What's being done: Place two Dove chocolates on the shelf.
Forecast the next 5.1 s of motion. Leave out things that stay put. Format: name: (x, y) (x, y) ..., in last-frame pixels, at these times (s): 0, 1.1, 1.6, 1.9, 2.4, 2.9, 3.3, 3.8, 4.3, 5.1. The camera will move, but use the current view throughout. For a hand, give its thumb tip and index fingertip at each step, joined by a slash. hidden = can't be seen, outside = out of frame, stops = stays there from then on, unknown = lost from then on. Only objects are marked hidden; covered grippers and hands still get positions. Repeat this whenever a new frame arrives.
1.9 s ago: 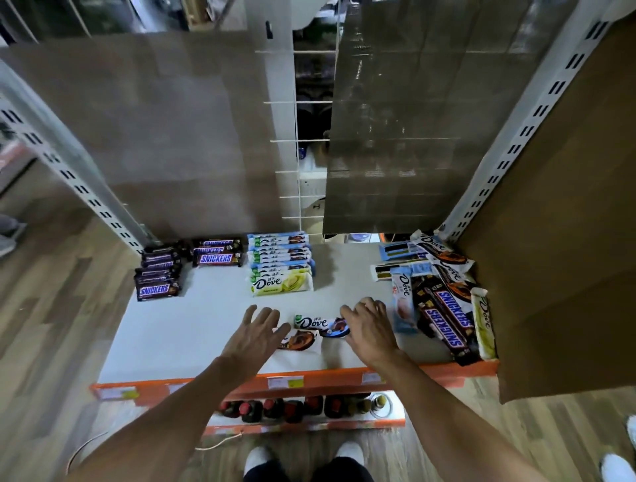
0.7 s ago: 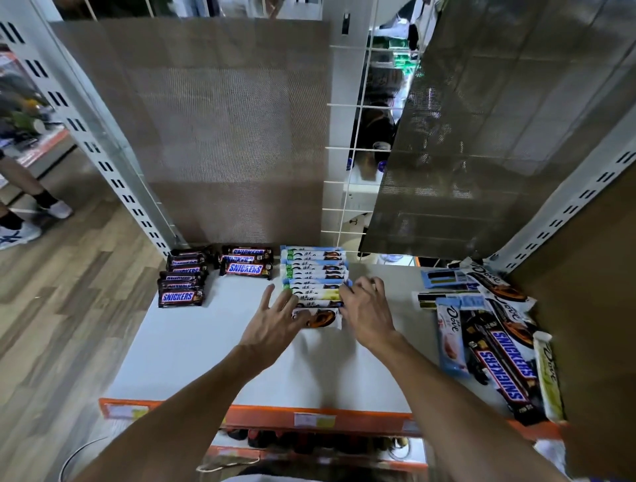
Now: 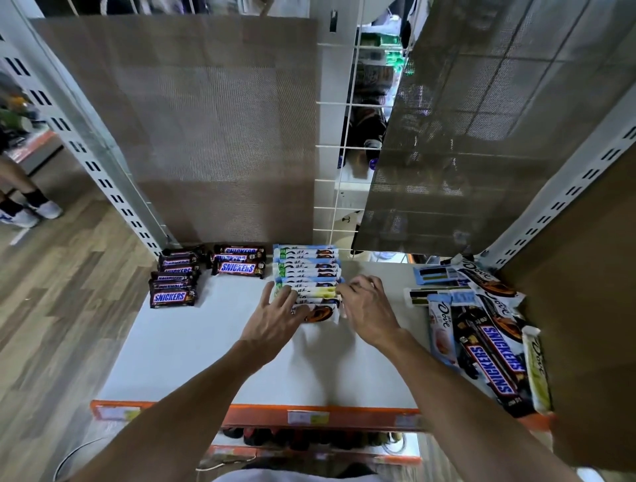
light blue and pink Dove bar: (441, 329) (441, 329) (441, 329) (441, 329) (441, 329) (441, 329) (439, 335) (428, 351) (417, 369) (390, 374)
yellow Dove bar: (537, 369) (537, 369) (537, 369) (537, 369) (537, 369) (537, 369) (538, 356) (511, 353) (478, 362) (434, 359)
left hand: (280, 335)/(299, 308) (323, 354)/(332, 307) (378, 379)/(391, 327) (418, 392)/(435, 340) (463, 396)/(474, 349) (425, 371)/(450, 335) (396, 379)/(439, 339) (390, 379)/(421, 355) (381, 393)/(402, 359) (342, 382)/(364, 361)
right hand: (347, 308)/(340, 293) (360, 351)/(367, 304) (413, 386)/(430, 336) (454, 407)/(479, 354) (514, 401)/(533, 371) (527, 391)/(538, 368) (535, 378)/(538, 359) (514, 388)/(529, 357) (486, 398)/(495, 370) (451, 393)/(461, 364)

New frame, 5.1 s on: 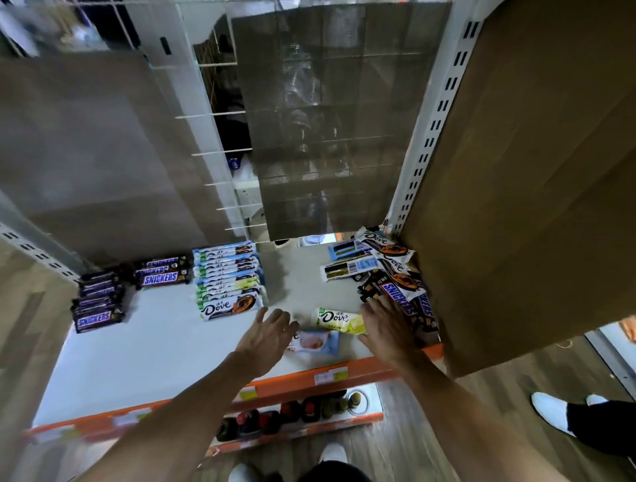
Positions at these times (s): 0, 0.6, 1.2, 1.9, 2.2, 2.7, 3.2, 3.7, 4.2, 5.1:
light blue and pink Dove bar: (309, 342) (271, 347) (234, 349) (235, 324) (234, 319) (233, 316) (227, 316) stops
yellow Dove bar: (342, 321) (295, 326) (248, 324) (233, 308) (231, 305) stops
left hand: (266, 358)/(284, 336) (234, 372)/(247, 336) (191, 369)/(205, 349) (198, 353)/(210, 323) (200, 346)/(212, 320) (206, 336)/(212, 315) (211, 336)/(212, 306) (253, 333)/(258, 293) (318, 336)/(330, 297) (347, 310)/(354, 280)
right hand: (359, 346)/(365, 320) (315, 338)/(314, 315) (282, 321)/(275, 317) (252, 306)/(254, 300) (249, 301)/(252, 300) (248, 295)/(251, 293) (241, 317)/(245, 283) (292, 329)/(302, 291) (359, 343)/(375, 307) (397, 308)/(412, 288)

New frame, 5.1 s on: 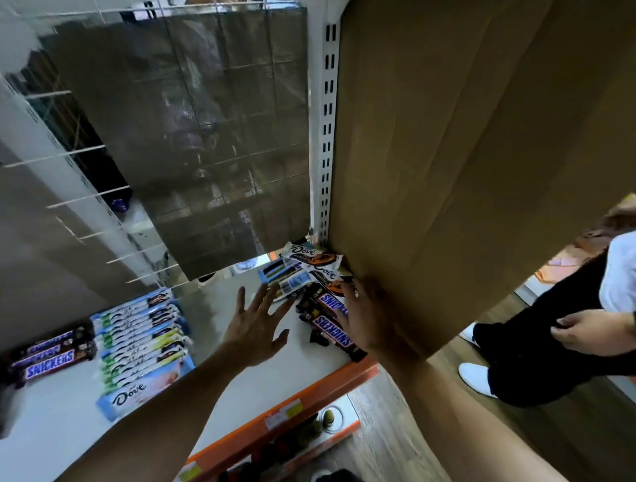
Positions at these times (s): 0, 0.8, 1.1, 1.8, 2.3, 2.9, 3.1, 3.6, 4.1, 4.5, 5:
white and blue Dove bar: (286, 286) (288, 291) (286, 301) (267, 367) (253, 386) (230, 394) (224, 394) (221, 402) (206, 402) (236, 382) (259, 376)
white and brown Dove bar: (331, 281) (330, 280) (333, 294) (306, 339) (287, 355) (259, 370) (259, 370) (256, 373) (255, 358) (275, 353) (296, 342)
left hand: (286, 336)/(288, 300) (263, 332)/(263, 304) (265, 340)/(260, 309) (229, 408)/(230, 376) (215, 420)/(223, 387) (187, 422)/(199, 398) (189, 421)/(189, 397) (179, 456)/(175, 426) (186, 451)/(176, 419) (215, 424)/(215, 400) (215, 423)/(265, 381)
right hand: (336, 318)/(346, 293) (335, 293)/(344, 281) (341, 320)/(353, 306) (330, 377)/(338, 353) (308, 382)/(312, 360) (287, 387)/(285, 365) (290, 384)/(285, 372) (285, 374)/(280, 358) (276, 372)/(278, 349) (295, 367)/(295, 341) (322, 362)/(321, 336)

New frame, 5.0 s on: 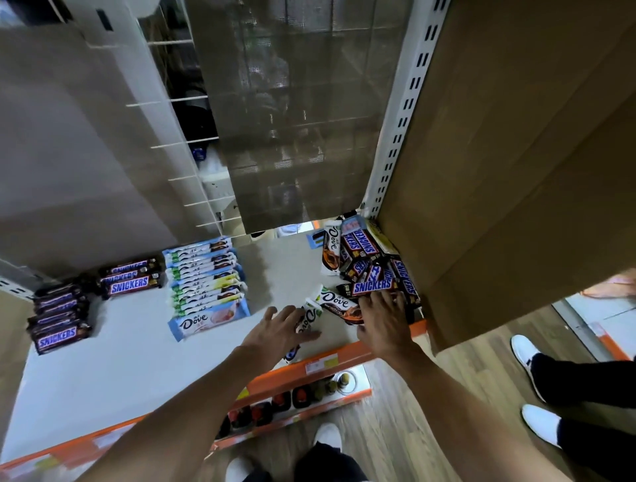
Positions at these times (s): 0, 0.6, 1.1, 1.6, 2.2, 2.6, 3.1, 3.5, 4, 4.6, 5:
white and blue Dove bar: (302, 328) (304, 332) (290, 345) (243, 357) (216, 345) (209, 333) stops
white and brown Dove bar: (340, 305) (338, 305) (313, 318) (263, 331) (211, 327) (204, 319) (205, 317) (208, 316) (211, 321) stops
left hand: (262, 360)/(307, 333) (288, 354)/(286, 328) (252, 365)/(272, 330) (206, 367)/(221, 351) (176, 370)/(191, 344) (174, 360)/(185, 335) (185, 349)/(193, 331) (191, 348)/(192, 335) (221, 345)/(221, 301) (302, 329)/(308, 289) (326, 304)/(335, 268)
right hand: (362, 327)/(364, 303) (356, 322)/(361, 301) (339, 333)/(337, 311) (298, 349)/(293, 326) (258, 328)/(244, 318) (241, 315)/(235, 309) (246, 312)/(227, 307) (243, 312)/(239, 302) (261, 330)/(263, 294) (344, 331)/(352, 295) (378, 300)/(387, 274)

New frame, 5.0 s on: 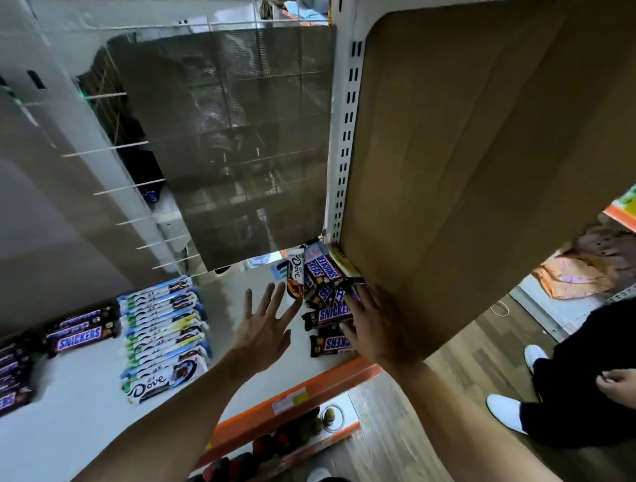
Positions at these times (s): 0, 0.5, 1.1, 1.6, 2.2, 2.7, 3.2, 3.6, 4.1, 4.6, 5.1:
white and brown Dove bar: (295, 273) (295, 273) (282, 291) (280, 312) (275, 342) (278, 353) (274, 370) (258, 386) (206, 406) (156, 419) (144, 409)
yellow Dove bar: (344, 262) (344, 262) (340, 260) (342, 277) (307, 325) (315, 328) (305, 335) (273, 356) (214, 381) (161, 396) (149, 387)
left hand: (291, 336)/(296, 298) (306, 310)/(303, 291) (272, 346)/(284, 321) (263, 353)/(285, 336) (259, 402)/(281, 376) (254, 399)/(273, 357) (239, 395)/(254, 369) (219, 407)/(243, 374) (153, 459)/(189, 405) (109, 480)/(143, 421) (112, 464)/(141, 407)
right hand: (341, 326)/(349, 298) (341, 286)/(344, 268) (340, 284)/(339, 278) (343, 302)/(352, 274) (338, 336)/(322, 316) (334, 344)/(338, 324) (327, 343)/(325, 321) (304, 354)/(293, 337) (268, 383)/(251, 369) (221, 389)/(203, 379) (209, 384)/(193, 371)

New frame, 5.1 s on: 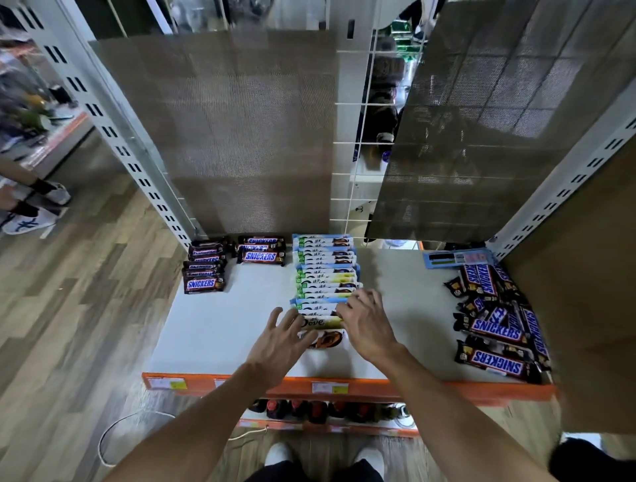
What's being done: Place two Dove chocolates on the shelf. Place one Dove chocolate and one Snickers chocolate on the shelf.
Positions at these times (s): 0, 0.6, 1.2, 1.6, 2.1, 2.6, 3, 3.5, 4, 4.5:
white and brown Dove bar: (319, 339) (324, 330) (330, 329) (338, 332) (338, 332) (338, 332) hidden hidden hidden hidden
yellow Dove bar: (322, 322) (325, 315) (332, 314) (342, 322) (342, 322) (342, 322) hidden hidden hidden hidden
light blue and pink Dove bar: (459, 258) (459, 258) (459, 258) (459, 258) (459, 258) (459, 258) (459, 258) (455, 257) (445, 271) (427, 310)
Snickers bar: (496, 331) (496, 331) (496, 331) (496, 331) (496, 331) (496, 331) (496, 331) (496, 331) (491, 330) (481, 341)
left hand: (275, 366)/(305, 333) (286, 351)/(309, 326) (292, 348)/(312, 325) (322, 334)/(325, 320) (388, 347)/(400, 317) (434, 323)/(446, 295) (441, 294)/(458, 264) (416, 288)/(432, 261) (414, 288)/(423, 270) (413, 309)/(406, 304)
right hand: (355, 340)/(347, 322) (349, 326)/(343, 321) (351, 319)/(351, 316) (373, 332)/(373, 320) (446, 349)/(447, 335) (490, 349)/(497, 322) (492, 342)/(496, 319) (491, 338)/(496, 324) (490, 350)/(496, 334) (482, 372)/(483, 343)

